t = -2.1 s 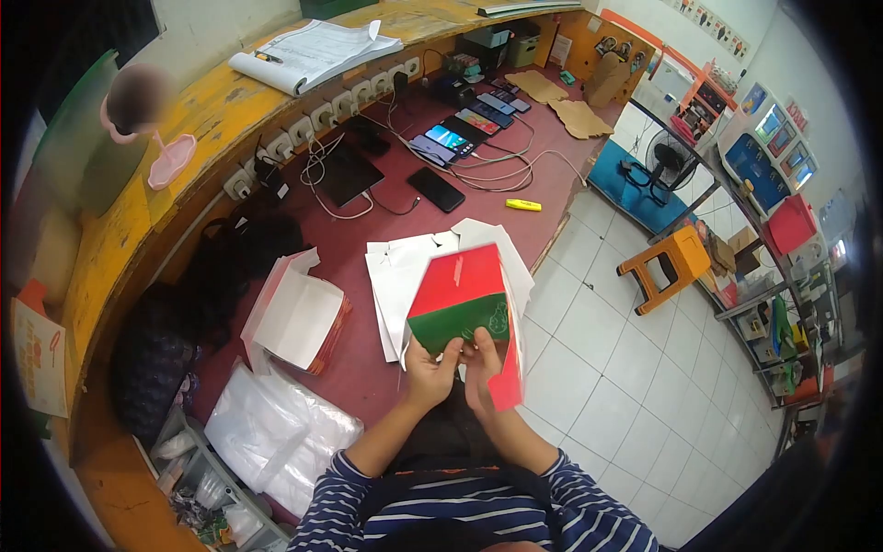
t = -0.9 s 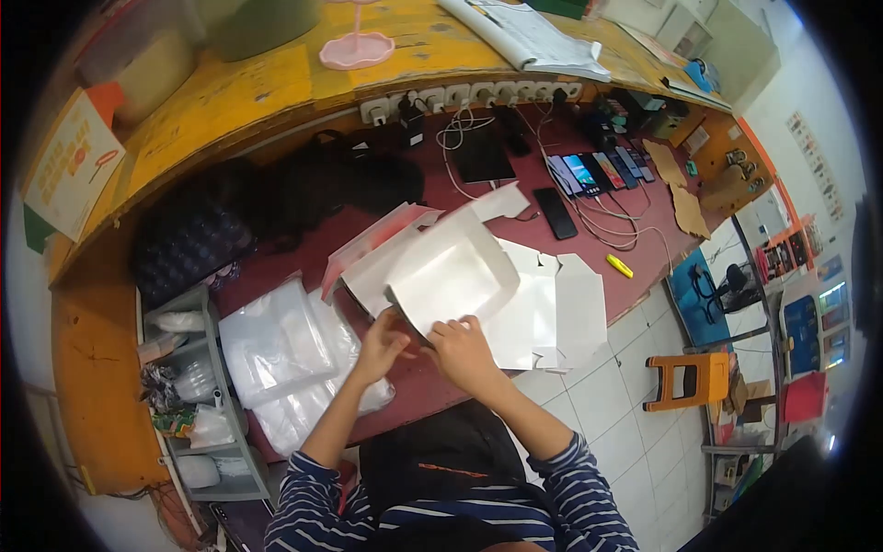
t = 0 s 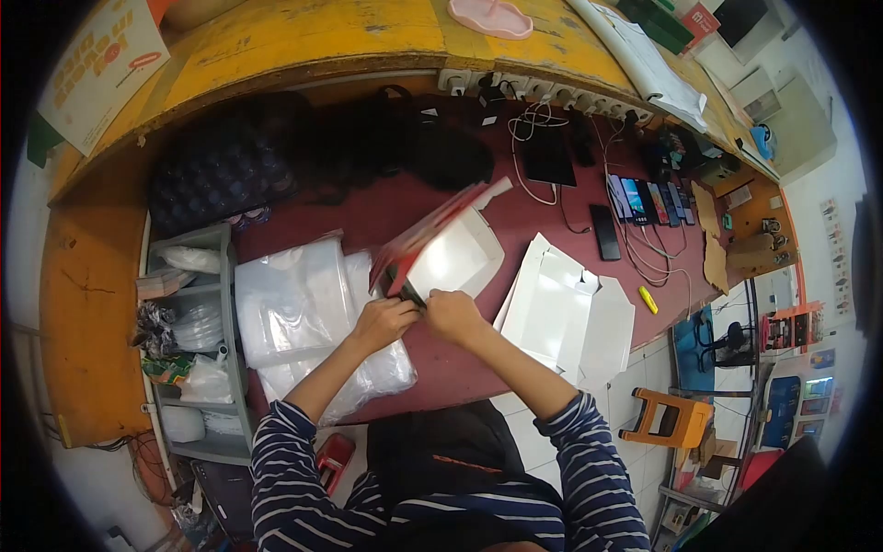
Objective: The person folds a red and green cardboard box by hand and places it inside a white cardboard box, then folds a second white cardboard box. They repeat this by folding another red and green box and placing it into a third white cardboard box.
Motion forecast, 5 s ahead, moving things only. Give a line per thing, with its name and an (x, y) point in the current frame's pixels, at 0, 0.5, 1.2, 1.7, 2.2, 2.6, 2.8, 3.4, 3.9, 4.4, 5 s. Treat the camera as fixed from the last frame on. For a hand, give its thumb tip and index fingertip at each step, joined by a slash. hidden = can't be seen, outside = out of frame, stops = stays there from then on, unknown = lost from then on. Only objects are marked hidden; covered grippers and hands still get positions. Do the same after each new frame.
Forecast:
red and green cardboard box: (444, 251) (452, 254) (466, 259) (472, 262) stops
red and green cardboard box: (563, 315) (563, 315) (563, 315) (594, 327) (647, 339) (664, 390) (666, 385) (678, 403) (643, 366) (641, 376) (626, 373)
left hand: (409, 320)/(414, 317) (398, 297)/(403, 285) (451, 315)/(431, 284) (552, 376)/(555, 356) (609, 346)/(611, 341) (621, 405)/(630, 376) (627, 405)/(634, 372) (621, 370)/(629, 379) (587, 378)/(595, 371) (594, 397)/(598, 377) (587, 378)/(588, 380)
right hand: (427, 308)/(432, 307) (417, 296)/(418, 298) (531, 271)/(540, 258) (587, 400)/(579, 393) (606, 399)/(596, 386) (635, 419)/(642, 420) (644, 419)/(648, 407) (596, 421)/(609, 412) (644, 416)/(638, 401) (626, 400)/(633, 391) (618, 390)/(622, 384)

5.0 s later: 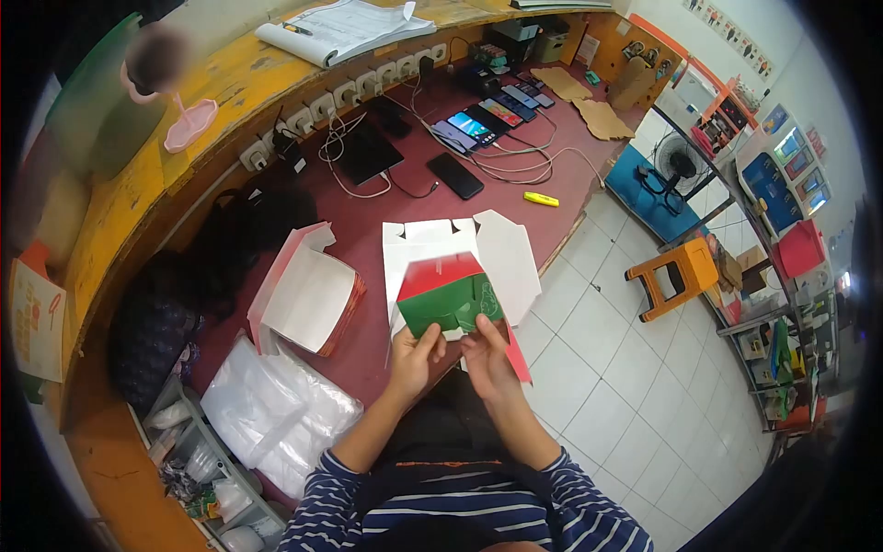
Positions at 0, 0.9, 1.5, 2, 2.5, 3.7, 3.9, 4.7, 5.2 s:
red and green cardboard box: (453, 301) (473, 318) (285, 298) (282, 294) (291, 305) (300, 292) (301, 283) (282, 277) (282, 277)
red and green cardboard box: (441, 246) (441, 246) (441, 246) (441, 246) (441, 246) (441, 246) (441, 246) (441, 246) (457, 267)
left hand: (436, 326)/(443, 327) (449, 372)/(434, 371) (310, 365)/(303, 357) (303, 365)/(306, 358) (302, 370)/(301, 368) (319, 355)/(292, 338) (330, 340)/(299, 326) (373, 334)/(358, 319) (444, 300)/(439, 301)
right hand: (481, 317)/(486, 308) (474, 317)/(483, 298) (312, 367)/(319, 359) (309, 351)/(316, 346) (306, 359)/(311, 353) (311, 255)/(327, 242) (321, 234)/(335, 230) (470, 278)/(463, 281) (455, 353)/(449, 364)

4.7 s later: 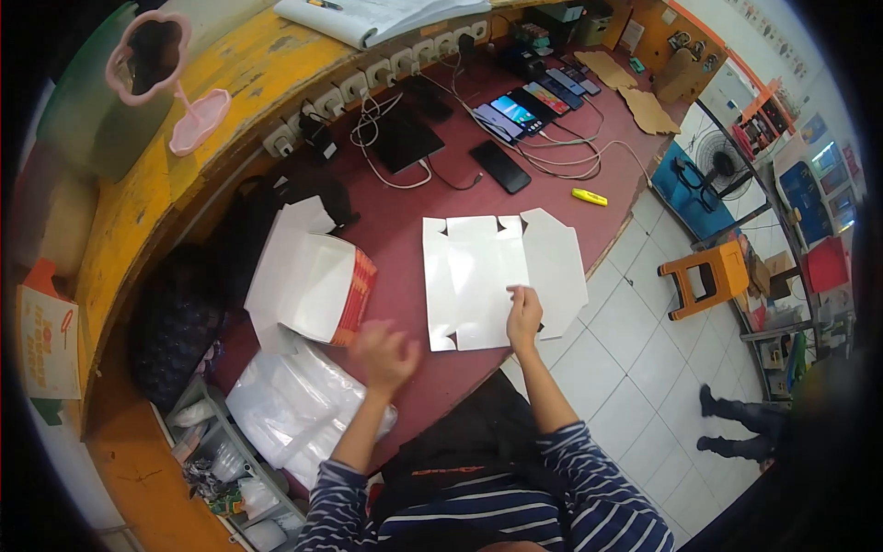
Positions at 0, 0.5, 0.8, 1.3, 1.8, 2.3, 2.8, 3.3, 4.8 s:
red and green cardboard box: (494, 280) (502, 278) (460, 259) (507, 307) (558, 323) (523, 353) (544, 327) (507, 276) (326, 277)
left hand: (413, 346)/(399, 331) (490, 309)/(484, 309) (480, 308)/(481, 293) (521, 363)/(511, 334) (506, 357)/(507, 335) (443, 326)/(458, 315) (493, 372)/(515, 362) (475, 345)/(470, 333) (349, 362)/(330, 344)
right hand: (520, 289)/(511, 290) (499, 367)/(490, 376) (539, 343)/(524, 336) (554, 362)/(563, 358) (529, 391)/(545, 373) (617, 357)/(599, 346) (554, 366)/(567, 346) (592, 340)/(585, 319) (351, 370)/(358, 358)

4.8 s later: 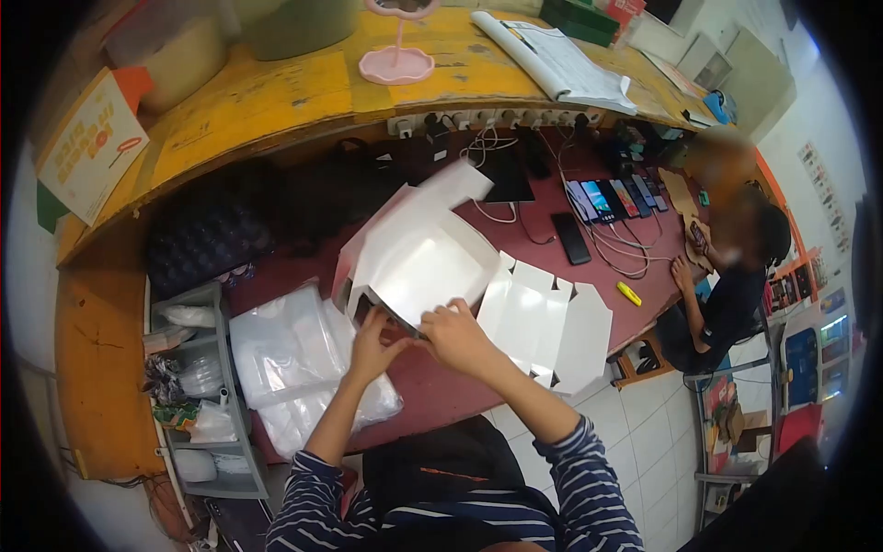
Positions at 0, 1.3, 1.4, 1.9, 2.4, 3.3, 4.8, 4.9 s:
red and green cardboard box: (425, 255) (413, 286) (404, 289) (411, 287) (409, 279) stops
red and green cardboard box: (542, 322) (542, 322) (542, 322) (542, 322) (542, 322) (595, 366) (598, 367) (605, 362)
left hand: (406, 337)/(396, 314) (370, 336)/(372, 323) (369, 334)/(366, 319) (413, 343)/(390, 325) (517, 376)/(528, 352) (583, 380)/(587, 373) (568, 346)/(607, 352) (568, 345)/(594, 355)
right hand: (418, 343)/(428, 335) (380, 326)/(394, 327) (391, 288)/(404, 294) (447, 243)/(456, 246) (540, 376)/(524, 375) (619, 412)/(631, 409) (619, 414)/(629, 400) (613, 415)/(628, 408)

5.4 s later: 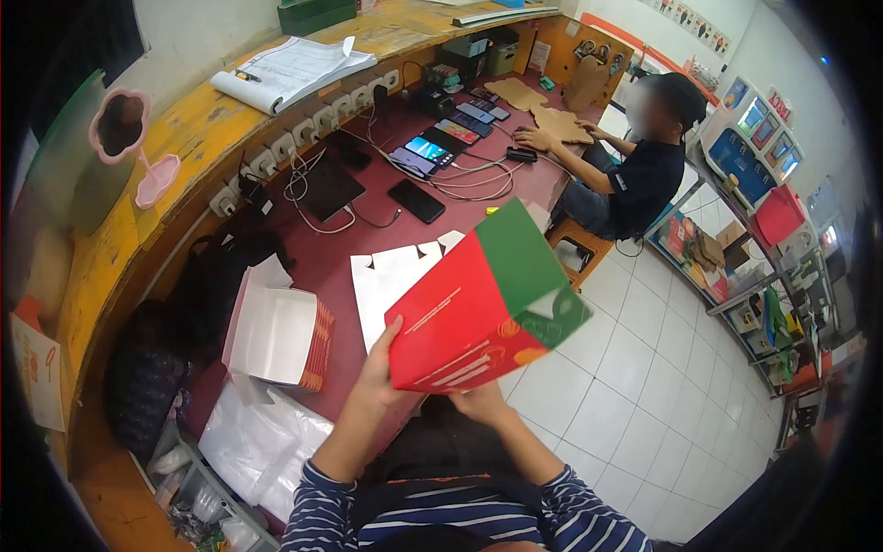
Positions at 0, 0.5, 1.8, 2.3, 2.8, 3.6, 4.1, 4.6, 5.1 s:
red and green cardboard box: (480, 304) (422, 306) (440, 318) (452, 329) (410, 326) (251, 335) (256, 344) (265, 350) (272, 335)
left hand: (396, 317)/(428, 318) (390, 355)/(415, 330) (431, 342)/(419, 323) (422, 349)/(425, 355) (384, 371)/(358, 346) (287, 400)/(285, 395) (276, 403)/(272, 397) (301, 395)/(269, 379) (310, 384)/(282, 384)
right hand: (446, 385)/(443, 364) (489, 342)/(480, 332) (459, 336)/(472, 323) (452, 346)/(469, 318) (385, 381)/(382, 348) (285, 388)/(291, 382) (270, 386)/(277, 383) (265, 300)/(278, 286) (304, 272)/(306, 271)

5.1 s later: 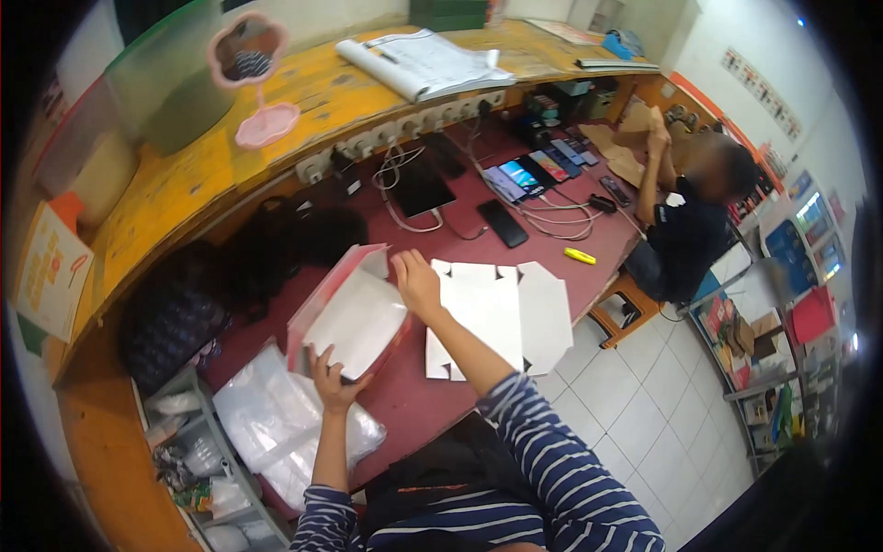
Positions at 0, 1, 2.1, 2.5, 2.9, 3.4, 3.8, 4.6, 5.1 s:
red and green cardboard box: (497, 315) (497, 315) (497, 315) (537, 328) (578, 355) (568, 374) (578, 353) (568, 392) (579, 358)
left hand: (369, 373)/(341, 367) (469, 321)/(499, 322) (474, 389)/(484, 347) (495, 337)/(494, 337) (538, 372)/(540, 361) (544, 386)/(545, 375) (540, 374)/(544, 353) (490, 351)/(500, 350) (484, 364)/(519, 389)
right hand: (400, 263)/(400, 263) (566, 351)/(540, 345) (506, 378)/(516, 359) (481, 408)/(465, 409) (615, 388)/(608, 373) (583, 391)/(588, 384) (583, 389)/(587, 380) (607, 399)/(595, 383) (573, 392)/(571, 381)

